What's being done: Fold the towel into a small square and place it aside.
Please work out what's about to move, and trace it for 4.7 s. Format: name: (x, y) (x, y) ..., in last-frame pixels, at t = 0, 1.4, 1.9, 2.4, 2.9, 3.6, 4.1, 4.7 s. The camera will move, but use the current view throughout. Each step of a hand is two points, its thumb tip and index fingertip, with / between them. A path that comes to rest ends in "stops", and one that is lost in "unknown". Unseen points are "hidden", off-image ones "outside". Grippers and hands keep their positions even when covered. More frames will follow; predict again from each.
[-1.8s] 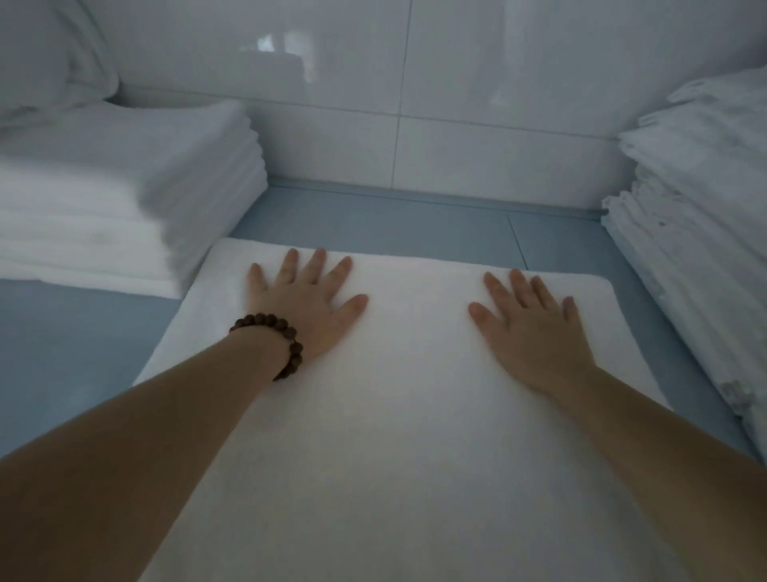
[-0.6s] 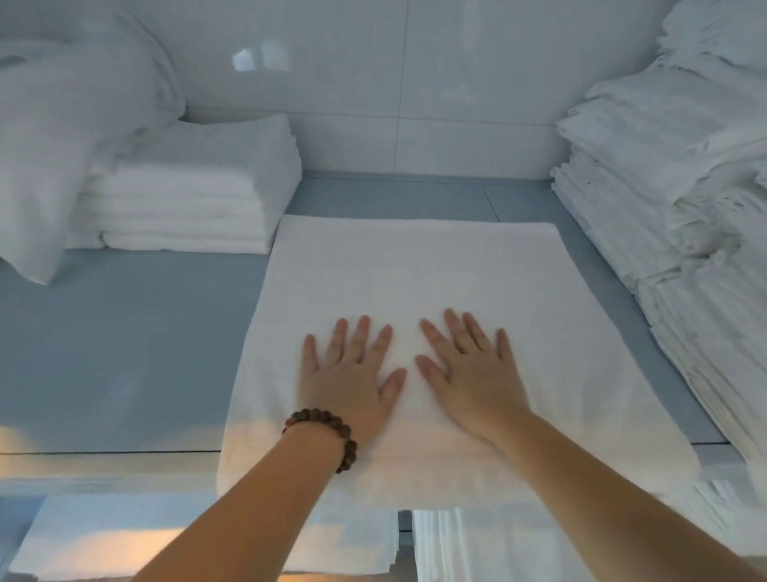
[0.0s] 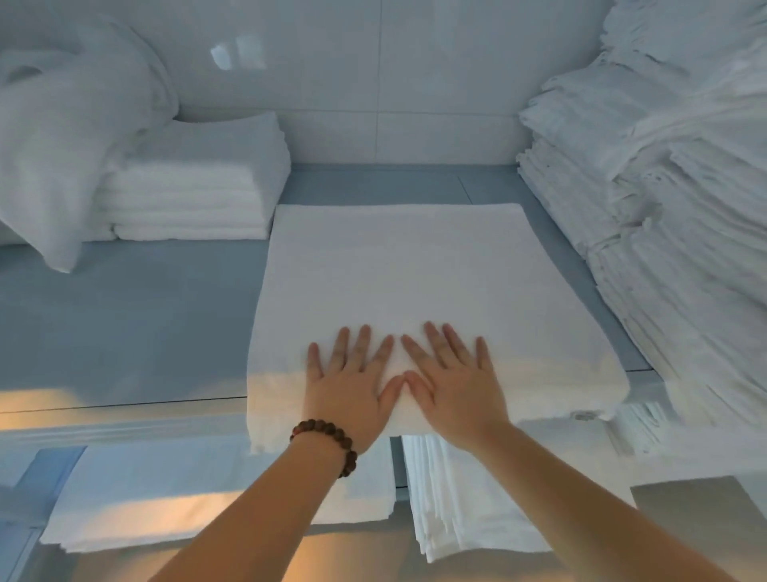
white towel: (419, 306) (440, 274) (437, 292) (442, 361) (484, 416) (430, 353) (428, 347) (421, 336)
left hand: (401, 372)/(389, 328) (395, 364)/(375, 316) (338, 405)/(362, 351) (258, 474)/(287, 449) (119, 345)/(140, 340) (296, 260)/(299, 256) (304, 259)/(303, 264) (371, 276)/(367, 250)
right hand: (412, 372)/(408, 333) (545, 347)/(538, 312) (631, 415)/(562, 352) (696, 485)/(648, 447) outside (555, 282)/(560, 290) (540, 280)/(542, 283) (472, 289)/(482, 276)

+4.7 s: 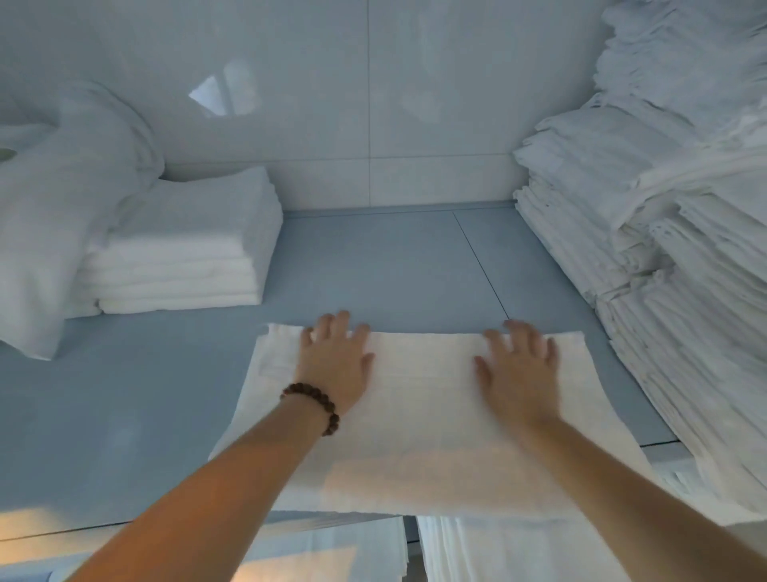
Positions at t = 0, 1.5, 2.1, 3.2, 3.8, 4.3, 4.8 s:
white towel: (429, 414) (425, 384) (420, 385) (441, 377) (473, 364) (445, 347) (446, 337)
left hand: (372, 350)/(366, 320) (334, 439)/(319, 394) (326, 412)/(307, 369) (424, 387)/(418, 341) (465, 352)/(445, 319) (449, 351)/(434, 315) (457, 460)/(429, 387)
right hand: (480, 359)/(489, 341) (346, 411)/(345, 369) (499, 381)/(503, 345) (487, 353)/(474, 319) (495, 365)/(523, 339) (483, 393)/(469, 354) (513, 444)/(483, 389)

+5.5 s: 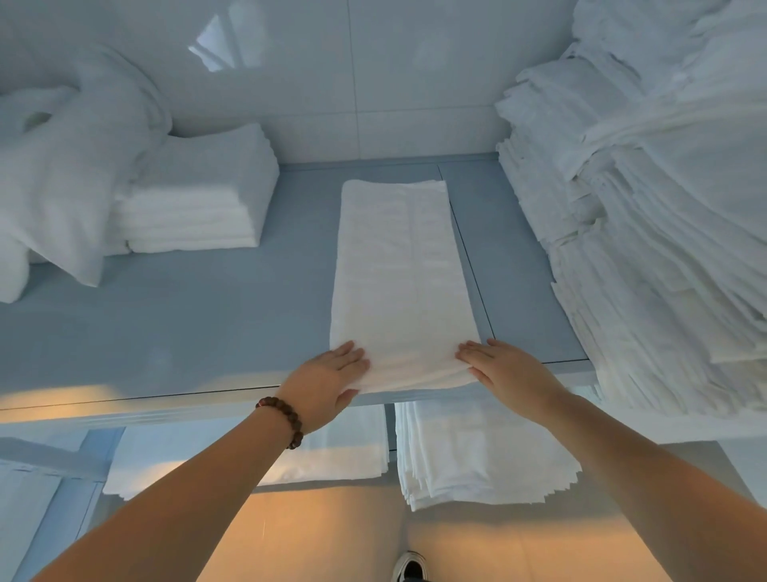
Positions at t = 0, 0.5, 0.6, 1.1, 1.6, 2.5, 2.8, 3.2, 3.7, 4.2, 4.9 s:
white towel: (401, 278) (398, 280) (398, 282) (387, 304) (306, 468) outside outside outside outside (402, 493) (389, 310)
left hand: (354, 380)/(364, 359) (313, 401)/(340, 385) (331, 395)/(336, 388) (315, 370)/(316, 372) (56, 437)/(115, 386) unknown
right hand: (476, 372)/(463, 360) (497, 383)/(472, 380) (486, 392)/(473, 383) (493, 386)/(494, 386) (556, 399)/(548, 381) (732, 373)/(754, 399) (762, 362)/outside (751, 365)/(756, 380) (730, 441)/(729, 447) (620, 222)/(624, 195) (448, 171)/(440, 177)

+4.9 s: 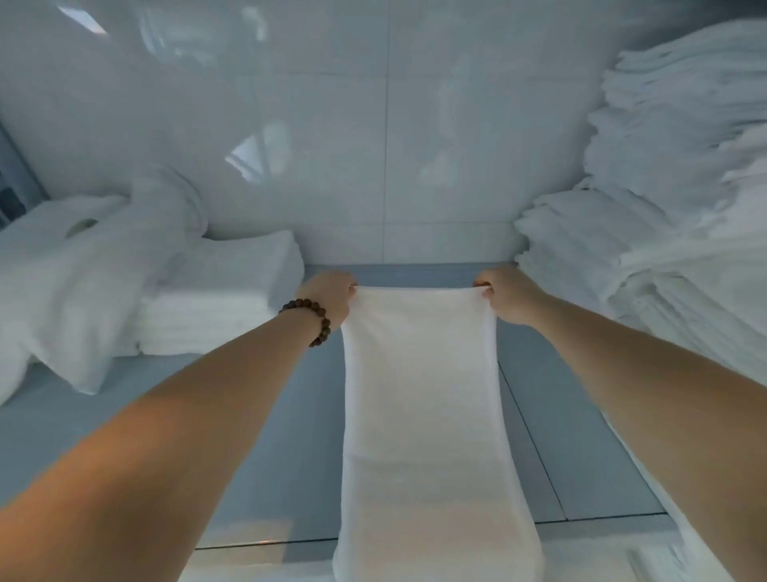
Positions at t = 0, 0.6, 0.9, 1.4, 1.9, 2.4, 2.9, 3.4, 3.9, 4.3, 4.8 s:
white towel: (425, 438) (424, 447) (423, 454) (418, 411) (418, 419) (420, 420) (425, 406) (424, 410) (432, 447) (448, 500) outside
left hand: (346, 283)/(351, 286) (386, 367)/(378, 341) (407, 401)/(385, 365) (401, 347)/(382, 322) (382, 420)/(370, 383) (393, 495)/(378, 458) (395, 570)/(388, 470) (359, 580)/(385, 499) outside/(399, 529) outside outside
right hand: (487, 289)/(477, 293) (445, 366)/(440, 346) (424, 401)/(431, 367) (412, 349)/(421, 323) (448, 413)/(449, 379) (451, 482)/(459, 463) (437, 568)/(440, 458) (508, 570)/(452, 481) outside/(495, 574) outside outside

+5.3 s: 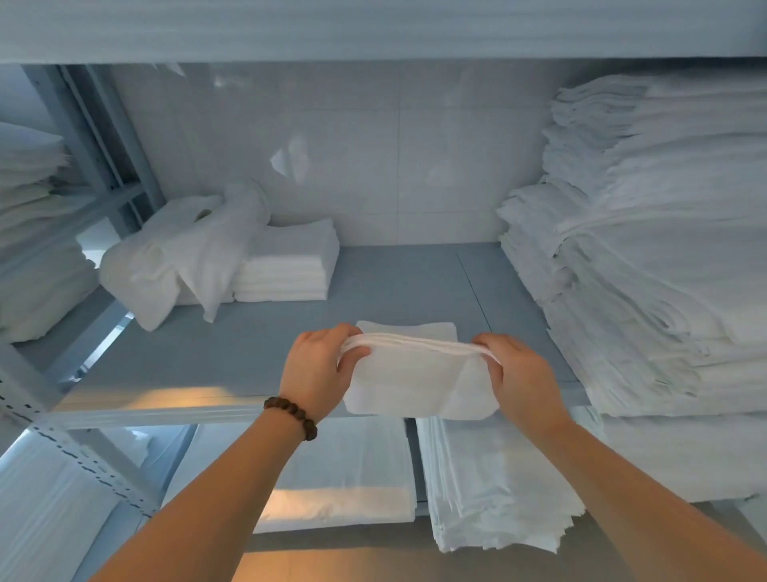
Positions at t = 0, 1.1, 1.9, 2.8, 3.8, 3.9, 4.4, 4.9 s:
white towel: (417, 377) (410, 370) (405, 343) (401, 342) (402, 338) (398, 336) (392, 340) (354, 346)
left hand: (365, 343)/(359, 337) (365, 316)/(364, 315) (390, 327)/(385, 310) (386, 344)/(372, 322) (388, 339)/(367, 325) (388, 332)/(371, 318) (386, 334)/(386, 317) (349, 337)/(347, 319)
right hand: (495, 356)/(476, 341) (436, 320)/(438, 319) (397, 326)/(399, 312) (429, 338)/(438, 321) (407, 331)/(421, 315) (400, 333)/(411, 314) (398, 338)/(402, 320) (353, 340)/(364, 321)

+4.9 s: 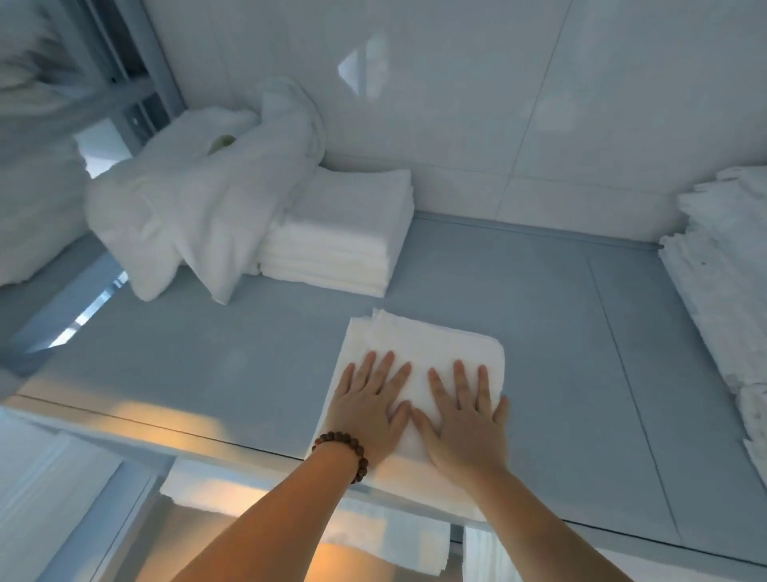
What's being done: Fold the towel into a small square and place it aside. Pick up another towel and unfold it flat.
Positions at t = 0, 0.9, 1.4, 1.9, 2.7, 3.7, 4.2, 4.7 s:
white towel: (413, 408) (153, 364) (128, 358) (141, 360) stops
white towel: (240, 192) (240, 192) (240, 192) (240, 192) (270, 183) (525, 358) (509, 441) (500, 457)
left hand: (409, 398)/(409, 356) (129, 350)/(151, 316) (126, 315)/(152, 300) (177, 197)/(163, 173) (241, 204)/(243, 178) (514, 318)/(512, 318) (441, 517)/(455, 513) (446, 551)/(438, 454)
right hand: (415, 407)/(435, 364) (139, 361)/(174, 331) (114, 344)/(174, 312) (198, 206)/(203, 147) (289, 162)/(275, 160) (712, 360)/(687, 348) outside/(582, 558) (530, 565)/(527, 498)

